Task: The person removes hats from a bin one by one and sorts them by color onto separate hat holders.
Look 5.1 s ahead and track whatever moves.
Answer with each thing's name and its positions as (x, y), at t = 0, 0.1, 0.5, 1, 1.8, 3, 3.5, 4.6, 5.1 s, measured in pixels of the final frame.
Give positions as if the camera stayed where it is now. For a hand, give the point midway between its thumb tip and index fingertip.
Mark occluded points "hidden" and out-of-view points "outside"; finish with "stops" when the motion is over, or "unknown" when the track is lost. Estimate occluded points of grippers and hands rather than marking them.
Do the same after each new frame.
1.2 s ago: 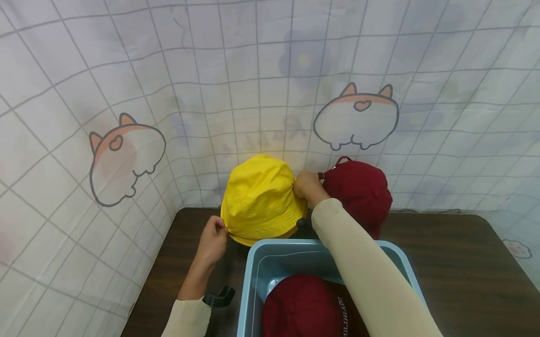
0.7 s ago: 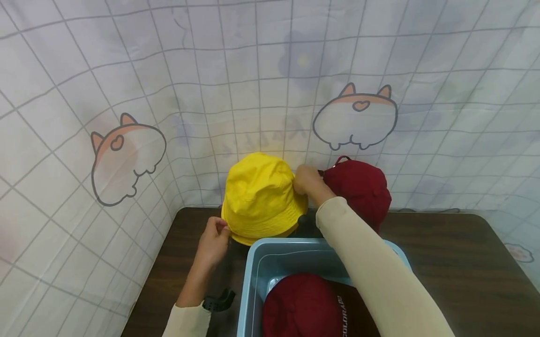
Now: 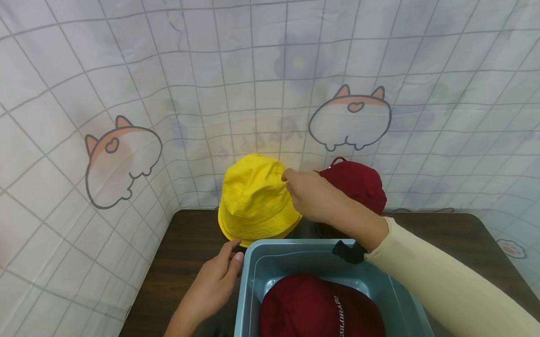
maroon baseball cap with white lettering: (305, 307) (305, 307) (305, 307) (298, 313) (300, 307) (295, 305) (294, 299) (328, 245) (346, 181)
left hand: (244, 243) (245, 247) (251, 256) (255, 264) stops
right hand: (283, 187) (282, 202) (281, 265) (280, 308) (285, 315) (296, 304) (302, 291) (344, 220) (377, 145)

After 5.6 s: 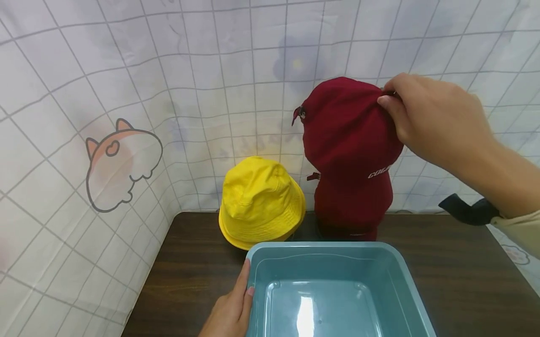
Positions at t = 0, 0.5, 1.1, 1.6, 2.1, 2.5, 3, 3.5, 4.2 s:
maroon baseball cap with white lettering: (351, 138) (352, 138) (348, 166) (352, 182) (354, 194) (353, 196) (351, 197) (355, 198) (356, 197)
left hand: (255, 269) (254, 268) (254, 268) (255, 268) (254, 269) (253, 269) (255, 269) (258, 249) (312, 170)
right hand: (379, 102) (373, 100) (359, 129) (363, 148) (368, 169) (367, 182) (366, 185) (394, 168) (392, 196)

